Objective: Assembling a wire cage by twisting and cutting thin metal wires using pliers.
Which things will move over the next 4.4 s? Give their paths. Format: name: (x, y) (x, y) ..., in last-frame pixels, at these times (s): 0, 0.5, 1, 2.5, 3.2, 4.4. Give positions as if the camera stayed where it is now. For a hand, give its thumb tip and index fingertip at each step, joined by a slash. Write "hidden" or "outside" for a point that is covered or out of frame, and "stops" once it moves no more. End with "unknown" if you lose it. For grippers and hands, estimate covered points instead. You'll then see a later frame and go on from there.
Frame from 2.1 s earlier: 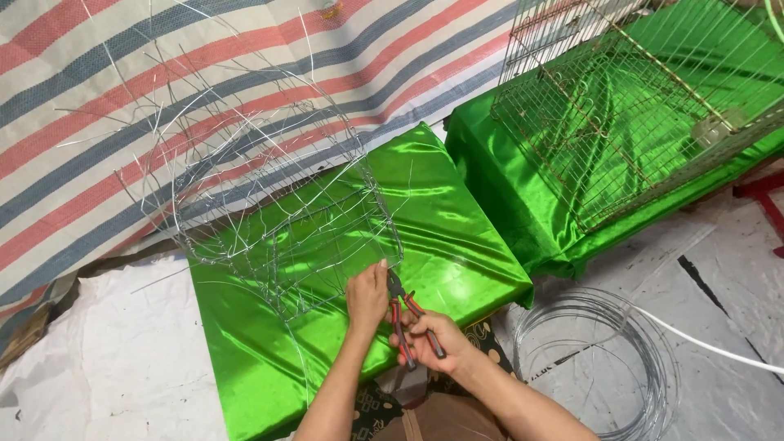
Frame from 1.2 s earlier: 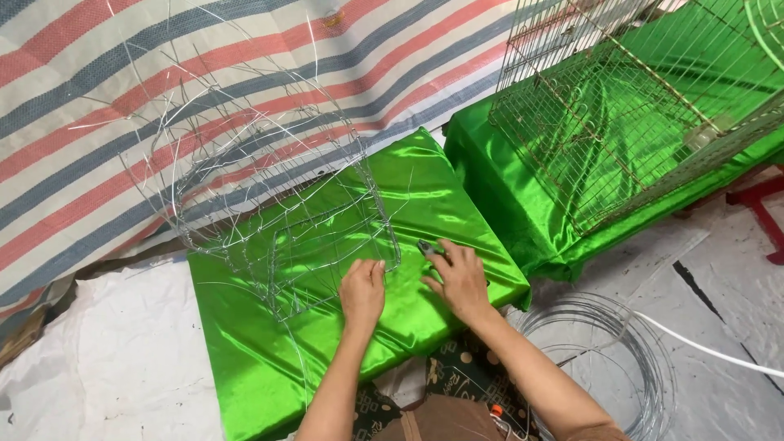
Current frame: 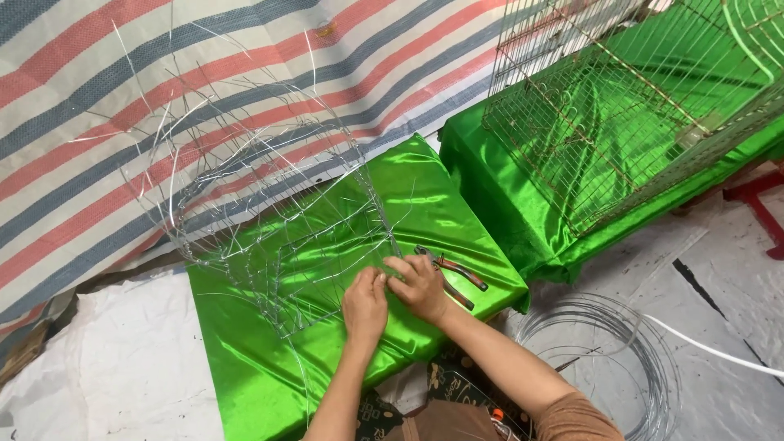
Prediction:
unfinished silver wire cage: (279, 214) (291, 250) (298, 261) (301, 253) (296, 258) (301, 252)
left hand: (382, 280)/(387, 283) (396, 311)/(404, 315) (408, 318)/(414, 313) (423, 353)/(418, 342) (421, 348)/(407, 329) (412, 335)/(414, 328)
right hand: (385, 277)/(390, 280) (382, 294)/(380, 288) (378, 311)/(377, 311) (390, 295)/(390, 298) (390, 296)/(389, 291) (409, 298)/(418, 310)

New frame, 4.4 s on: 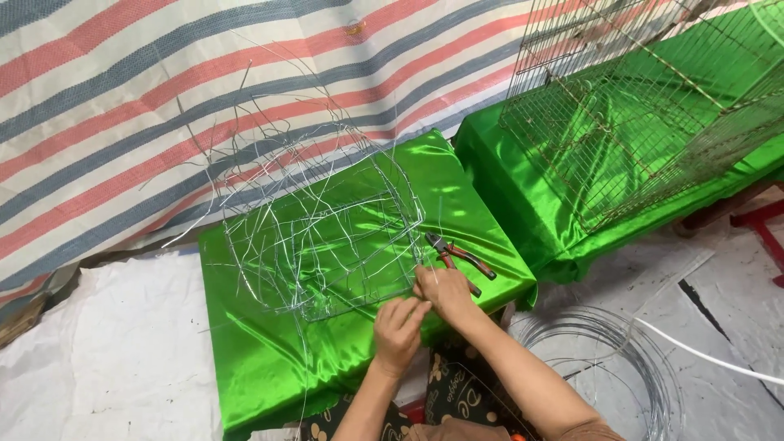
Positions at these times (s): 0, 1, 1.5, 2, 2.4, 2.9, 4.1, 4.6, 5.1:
left hand: (422, 309)/(425, 301) (412, 281)/(411, 273) (410, 278)/(403, 263) (404, 283)/(402, 269) (393, 289)/(391, 284) (391, 282)/(392, 288) (393, 277)/(392, 284) (394, 276)/(389, 267) (395, 268)/(394, 274)
right hand: (418, 280)/(427, 292) (461, 332)/(464, 340) (451, 334)/(457, 334) (407, 265)/(409, 282) (384, 262)/(400, 276) (413, 278)/(395, 264) (422, 286)/(399, 264) (419, 304)/(412, 319) (494, 375)/(482, 401)

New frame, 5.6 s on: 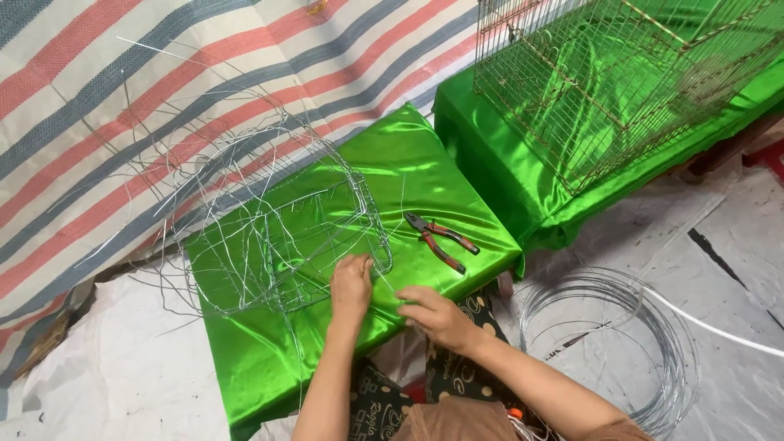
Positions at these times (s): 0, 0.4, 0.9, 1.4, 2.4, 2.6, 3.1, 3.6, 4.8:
unfinished silver wire cage: (284, 220) (287, 223) (283, 226) (276, 226) (269, 221) (271, 225) (274, 221) (259, 229) (276, 216)
left hand: (369, 260)/(370, 259) (370, 268)/(364, 254) (376, 269)/(373, 263) (374, 269)/(374, 265) (380, 261)/(382, 262) (379, 259)/(380, 258) (383, 280)/(390, 277) (384, 297)/(382, 296) (382, 270)/(366, 263)
right hand: (404, 318)/(398, 310) (402, 301)/(401, 313) (378, 293)/(386, 313) (353, 275)/(359, 273) (351, 267)/(350, 263) (351, 258)/(349, 253) (345, 257)/(340, 257) (363, 361)/(363, 343) (375, 247)/(375, 242)

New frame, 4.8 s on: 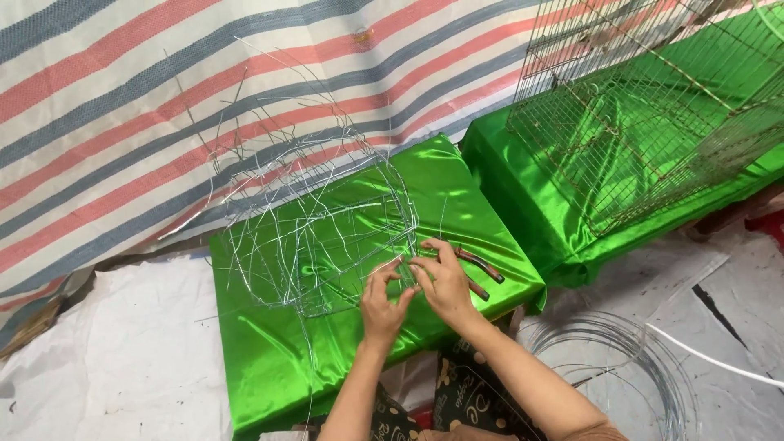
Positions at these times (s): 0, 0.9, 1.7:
left hand: (418, 289)/(399, 280) (414, 282)/(415, 282) (408, 275)/(388, 253)
right hand: (414, 265)/(414, 260) (433, 309)/(436, 310) (439, 330)/(440, 338)

